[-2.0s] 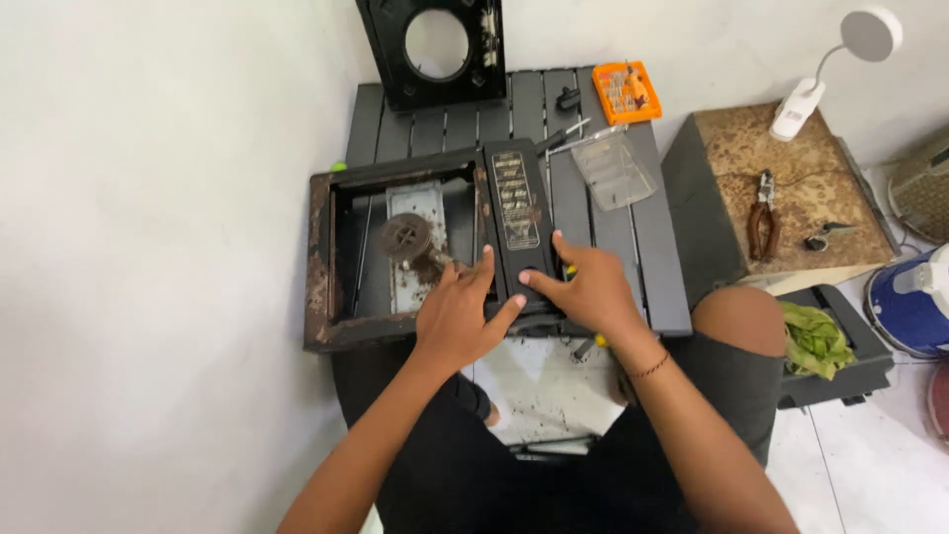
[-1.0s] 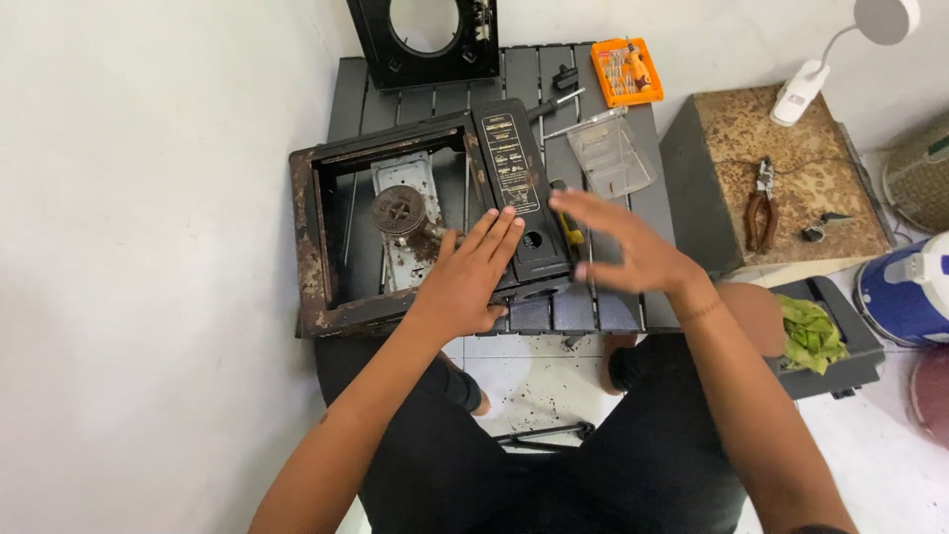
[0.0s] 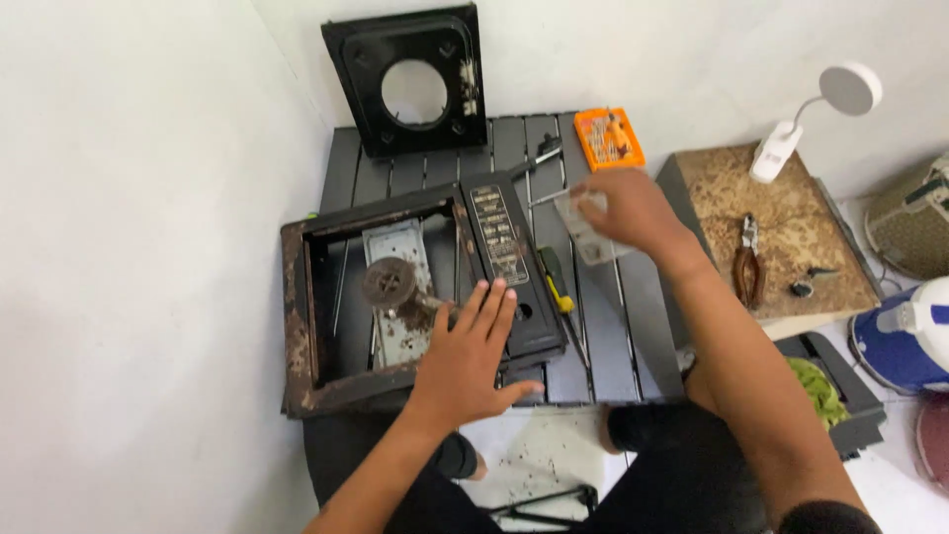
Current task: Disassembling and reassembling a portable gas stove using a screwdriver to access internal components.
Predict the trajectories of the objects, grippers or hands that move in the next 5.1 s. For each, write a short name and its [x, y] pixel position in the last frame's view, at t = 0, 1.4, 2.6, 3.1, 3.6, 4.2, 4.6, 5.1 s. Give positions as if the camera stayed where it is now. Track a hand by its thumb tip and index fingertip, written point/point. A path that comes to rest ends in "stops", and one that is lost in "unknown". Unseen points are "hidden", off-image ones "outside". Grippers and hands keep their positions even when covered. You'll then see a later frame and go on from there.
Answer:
black control knob: [549, 144] [564, 430] [533, 381] [534, 378] [531, 376] [534, 370] stops
left hand: [539, 388]/[516, 295] [564, 452]/[550, 423] [494, 375]/[533, 325] [496, 374]/[535, 324] [496, 375]/[534, 326] [498, 353]/[527, 317] [517, 367]/[532, 318] [529, 367]/[533, 319]
right hand: [578, 204]/[574, 198] [580, 424]/[582, 399] [532, 386]/[535, 382] [534, 381]/[529, 379] [540, 379]/[536, 383] [545, 383]/[540, 389] [543, 378]/[539, 387] [529, 388]/[537, 384]

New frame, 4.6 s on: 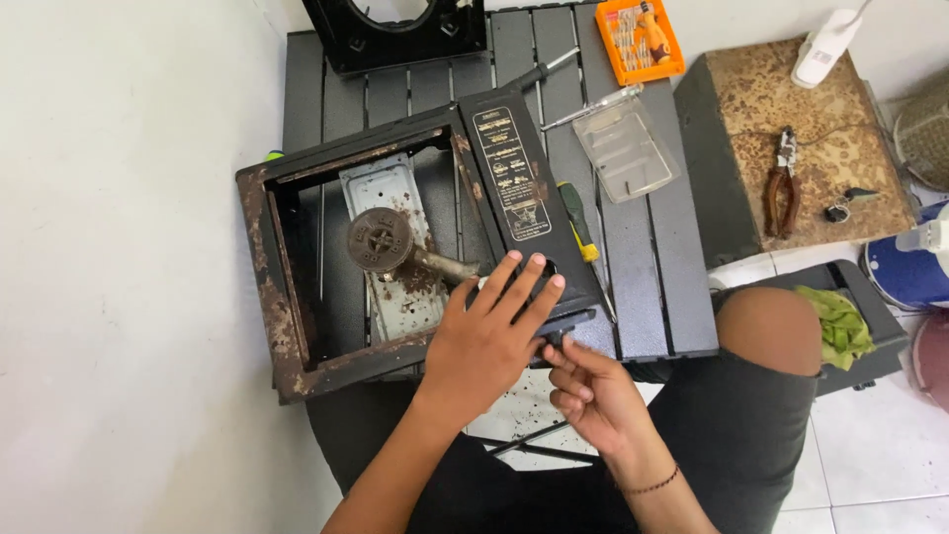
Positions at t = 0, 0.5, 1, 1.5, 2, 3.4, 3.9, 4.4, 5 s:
small screw: [626, 187] [626, 187] [626, 187] [626, 187] [626, 187] [626, 187] [626, 187] [635, 181] [646, 173]
left hand: [540, 335]/[559, 281] [554, 336]/[561, 283] [540, 342]/[561, 284] [532, 346]/[560, 284] [538, 343]/[558, 284] [536, 337]/[559, 283] [560, 359]/[563, 284] [551, 363]/[563, 287] [530, 356]/[560, 288]
right hand: [565, 339]/[560, 349] [551, 352]/[559, 347] [551, 345]/[557, 347] [549, 341]/[549, 348] [553, 342]/[559, 337] [563, 327]/[574, 324] [650, 207]/[655, 204] [643, 182]/[644, 193] [655, 178]/[656, 171]

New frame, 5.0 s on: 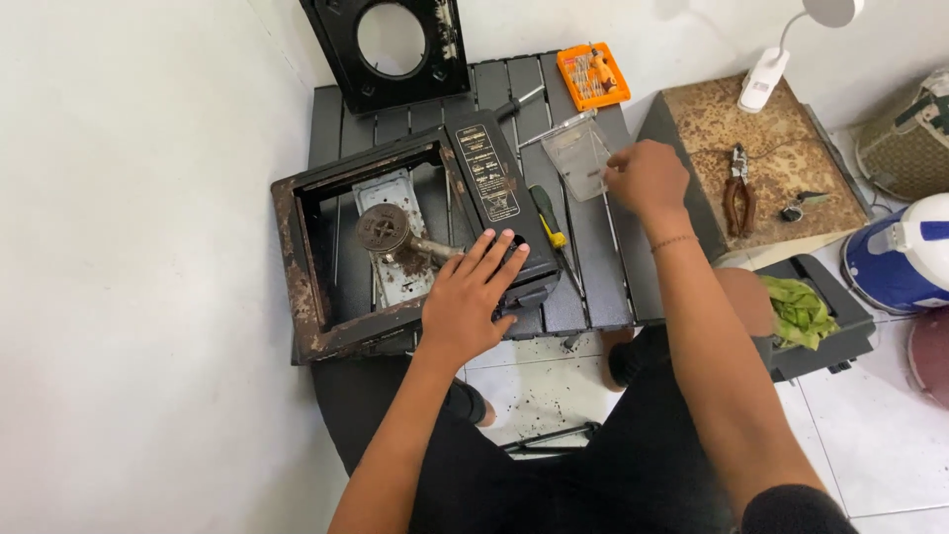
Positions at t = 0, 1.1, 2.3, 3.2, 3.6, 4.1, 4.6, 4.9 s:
black portable gas stove: [415, 236] [415, 236] [434, 234] [443, 226] stops
lime green screwdriver: hidden hidden [255, 226] [298, 223] [326, 128] [591, 411] [603, 409] [601, 410]
small screw: [605, 172] hidden hidden hidden hidden [541, 348] [556, 346] [553, 348]
left hand: [511, 318]/[528, 250] [431, 363]/[433, 344] [324, 356]/[337, 349] [434, 410]/[439, 398] [428, 397]/[426, 389] [532, 348]/[539, 343] [553, 348]/[557, 342] [549, 348]/[555, 341]
right hand: [611, 173]/[612, 169] [538, 290]/[518, 300] [449, 322]/[448, 296] [286, 216]/[311, 167] [339, 126]/[349, 76] [590, 427]/[578, 411] [600, 427]/[590, 413] [600, 431]/[587, 416]

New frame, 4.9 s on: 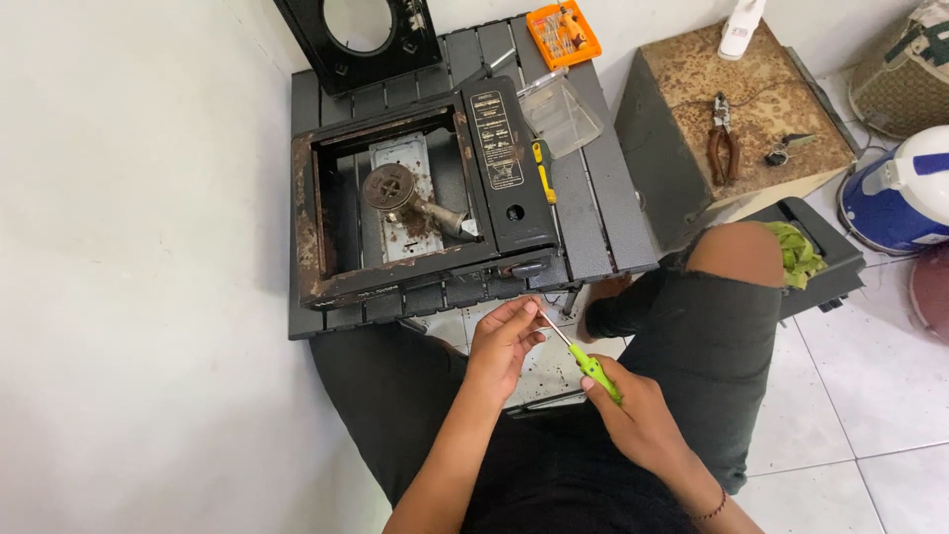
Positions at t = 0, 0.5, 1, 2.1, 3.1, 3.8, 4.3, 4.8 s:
lime green screwdriver: [584, 360] [571, 350] [563, 345] [555, 344] stops
small screw: [537, 306] [536, 295] [534, 287] [533, 286] [528, 282] stops
left hand: [534, 307]/[541, 301] [535, 295]/[541, 294] [534, 287]/[539, 288] stops
right hand: [586, 381]/[574, 369] [570, 367]/[560, 372] [560, 362]/[550, 363] [551, 360]/[539, 368] [548, 351]/[534, 359] [547, 352]/[532, 358] [547, 351]/[534, 359] [546, 355]/[558, 336]

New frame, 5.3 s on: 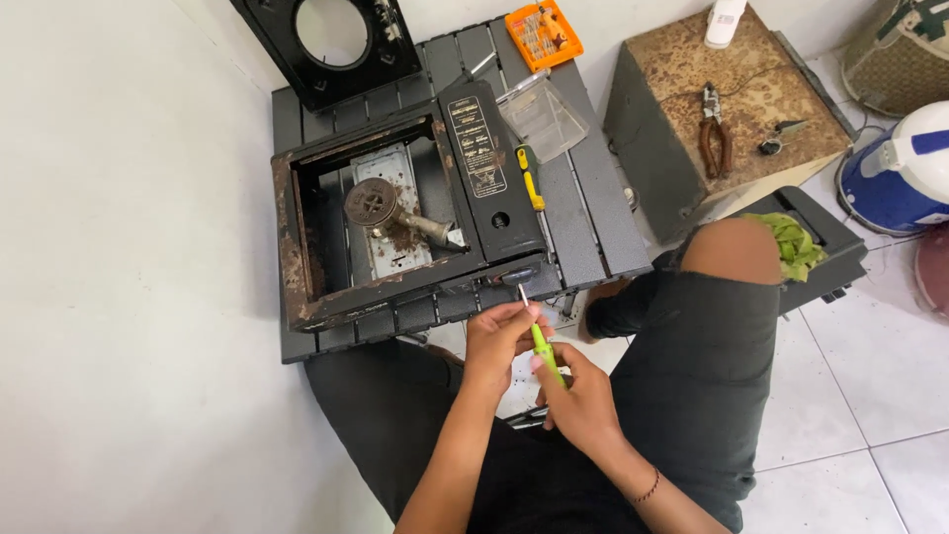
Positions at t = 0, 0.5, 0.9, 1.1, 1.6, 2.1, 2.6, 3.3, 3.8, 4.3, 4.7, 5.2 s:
left hand: [537, 310]/[540, 305] [498, 273]/[465, 216] [509, 279]/[466, 224] [509, 282]/[469, 226] [516, 284]/[468, 240] [517, 286]/[468, 244] [520, 294]/[532, 203] [521, 291]/[536, 218] stops
right hand: [537, 360]/[533, 363] [527, 371]/[553, 351] [536, 365]/[558, 362] [574, 341]/[545, 368] [556, 358]/[536, 369] [541, 367]/[556, 363] [548, 363]/[557, 361] [546, 368]/[563, 367] [544, 364]/[546, 364] [556, 353]/[533, 363] [563, 348]/[534, 363] [543, 364]/[557, 362]

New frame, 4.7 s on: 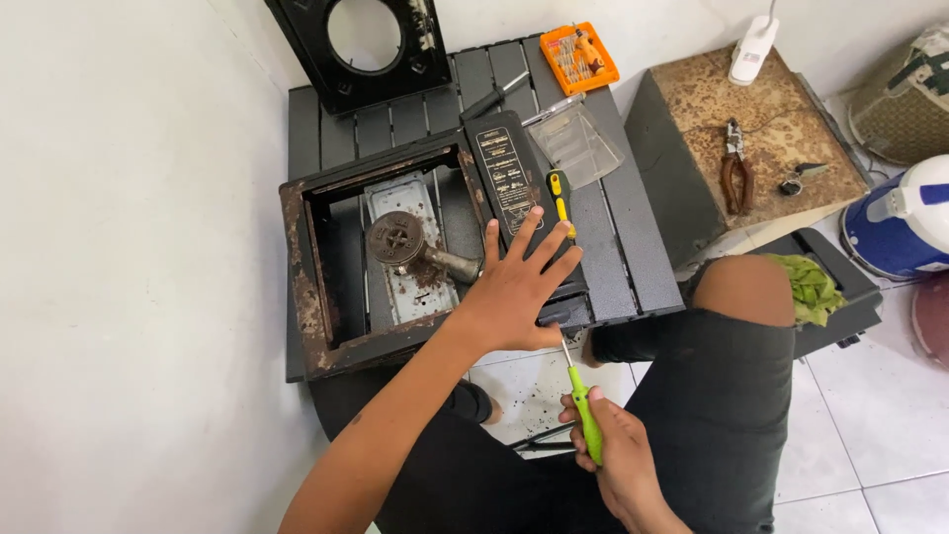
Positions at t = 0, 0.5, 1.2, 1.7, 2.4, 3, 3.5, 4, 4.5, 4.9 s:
lime green screwdriver: [580, 392] [582, 390] [580, 391] [584, 389] [586, 386] [584, 384] [583, 378] [583, 385] [578, 384] [653, 323]
left hand: [560, 330]/[578, 255] [557, 328]/[577, 255] [558, 297]/[554, 235] [449, 305]/[431, 335] [477, 347]/[430, 332] [469, 342]/[443, 316] [515, 339]/[474, 286] [526, 331]/[465, 322] [523, 331]/[466, 319] [506, 325]/[451, 309]
right hand: [595, 388]/[561, 400] [573, 404]/[587, 402] [570, 407]/[589, 401] [580, 401]/[585, 396] [578, 402]/[590, 398] [588, 391]/[571, 396] [577, 392]/[578, 385] [589, 389]/[566, 398] [586, 385]/[561, 400] [650, 343]/[649, 338]

